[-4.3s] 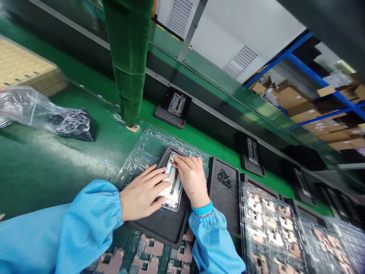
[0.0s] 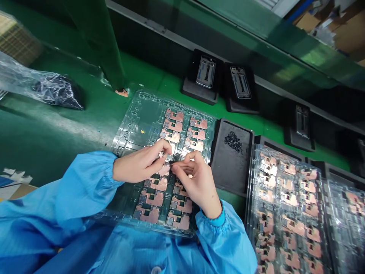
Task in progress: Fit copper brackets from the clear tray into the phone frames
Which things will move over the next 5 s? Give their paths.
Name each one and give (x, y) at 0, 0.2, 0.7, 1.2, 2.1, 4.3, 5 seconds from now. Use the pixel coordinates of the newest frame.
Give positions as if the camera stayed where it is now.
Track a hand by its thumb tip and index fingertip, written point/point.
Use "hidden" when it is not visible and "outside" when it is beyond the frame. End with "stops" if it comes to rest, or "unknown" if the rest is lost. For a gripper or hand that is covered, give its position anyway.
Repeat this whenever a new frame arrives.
black foam tray with phone frame: (204, 77) (204, 77) (204, 77) (204, 77) (204, 77) hidden (156, 187)
copper bracket: (165, 165) (165, 165) (166, 165) (163, 174) (215, 147) (218, 152) (184, 152)
left hand: (164, 157)/(167, 155) (164, 158)/(168, 154) (164, 159)/(168, 157) (167, 162)/(170, 161) (212, 138)/(213, 131) unknown
right hand: (174, 166)/(185, 164) (175, 166)/(183, 168) (175, 165)/(180, 169) (172, 171)/(185, 170) (220, 162)/(228, 151) (226, 155)/(221, 144) (177, 151)/(175, 141)

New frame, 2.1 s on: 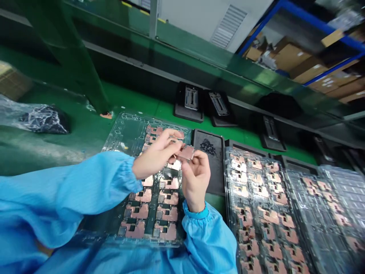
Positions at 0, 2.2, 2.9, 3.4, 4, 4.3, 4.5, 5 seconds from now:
black foam tray with phone frame: (190, 102) hidden (142, 200) stops
copper bracket: (185, 152) (189, 156) (161, 160) (141, 159) (139, 159) (140, 158) (139, 157) (142, 159)
right hand: (184, 162)/(193, 154) (194, 158)/(190, 150) (154, 159)/(151, 150) (145, 169)/(136, 160) (145, 169)/(135, 157) (146, 167)/(137, 158) (142, 167)/(135, 158) (160, 174)/(142, 162)

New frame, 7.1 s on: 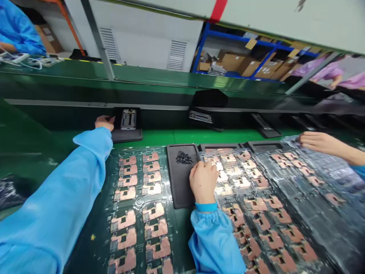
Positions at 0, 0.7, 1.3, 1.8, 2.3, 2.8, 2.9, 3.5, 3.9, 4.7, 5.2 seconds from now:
black foam tray with phone frame: (204, 119) (208, 121) (203, 129) stops
copper bracket: (128, 161) (128, 161) (128, 161) (128, 161) (128, 161) (128, 161) (130, 156) (125, 202) (126, 201) (119, 207) (121, 208)
left hand: (124, 117)/(120, 114) (200, 128)/(199, 124) (179, 123)/(181, 120) (114, 181)/(121, 173) (120, 183)/(124, 178) (127, 156)/(127, 155) (123, 157)/(127, 157) (118, 191)/(122, 185) (120, 193)/(125, 185) (116, 194)/(122, 187) (117, 195)/(123, 188)
right hand: (197, 166)/(198, 168) (188, 187)/(185, 187) (187, 181)/(184, 186) (152, 186)/(152, 192) (144, 192)/(145, 199) (146, 188)/(146, 195) (144, 183)/(145, 189) (123, 195)/(130, 200) (122, 197)/(130, 202) (119, 202)/(123, 206) (122, 204)/(127, 208)

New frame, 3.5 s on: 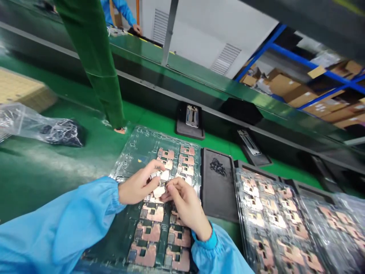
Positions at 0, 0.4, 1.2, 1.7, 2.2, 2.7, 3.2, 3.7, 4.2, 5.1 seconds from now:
copper bracket: (159, 187) (159, 188) (155, 192) (155, 194) (154, 196) (153, 195) (155, 181) (167, 141) stops
copper bracket: (166, 154) (166, 154) (166, 154) (166, 154) (166, 154) (166, 154) (166, 154) (166, 154) (166, 154) (159, 193)
left hand: (159, 175)/(163, 171) (159, 177)/(164, 172) (158, 177)/(163, 172) (158, 179)/(164, 174) (158, 179)/(163, 174) (157, 179)/(163, 175) (164, 172)/(163, 168) (168, 139)/(167, 137) (167, 149)/(166, 149) (165, 191)/(170, 189)
right hand: (168, 182)/(167, 189) (164, 183)/(165, 190) (165, 188)/(162, 193) (162, 190)/(162, 195) (166, 188)/(162, 195) (162, 190)/(162, 197) (187, 185)/(184, 184) (223, 176)/(222, 179) (226, 178)/(223, 179) (172, 186)/(167, 187)

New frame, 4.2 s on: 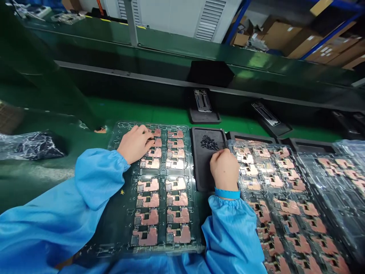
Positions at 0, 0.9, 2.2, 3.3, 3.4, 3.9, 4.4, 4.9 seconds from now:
copper bracket: (155, 142) (148, 179) (152, 183) (150, 141) (149, 141) (152, 142) stops
left hand: (153, 138)/(153, 138) (152, 179)/(158, 176) (149, 184)/(156, 183) (149, 141)/(148, 140) (149, 141)/(149, 140) (150, 142)/(151, 141) (150, 142)/(150, 141) (148, 154)/(149, 150)
right hand: (219, 153)/(217, 154) (158, 173)/(153, 175) (157, 173)/(157, 178) (228, 151)/(224, 147) (226, 148)/(223, 146) (227, 154)/(225, 153) (222, 150)/(222, 151) (199, 157)/(199, 159)

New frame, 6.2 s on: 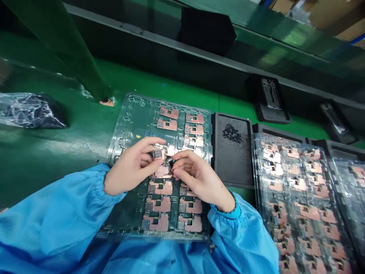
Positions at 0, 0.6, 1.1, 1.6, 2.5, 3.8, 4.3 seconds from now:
copper bracket: (161, 164) (161, 166) (162, 169) (162, 172) (160, 172) (167, 138) (169, 138)
left hand: (163, 160)/(164, 142) (163, 163)/(168, 146) (165, 165)/(170, 148) (165, 167)/(172, 151) (166, 168)/(168, 153) (164, 135)/(161, 131) (168, 153)/(164, 149)
right hand: (174, 170)/(173, 159) (170, 171)/(176, 164) (169, 177)/(175, 169) (168, 179)/(176, 173) (166, 183)/(173, 171) (232, 142)/(230, 144) (195, 158)/(194, 163)

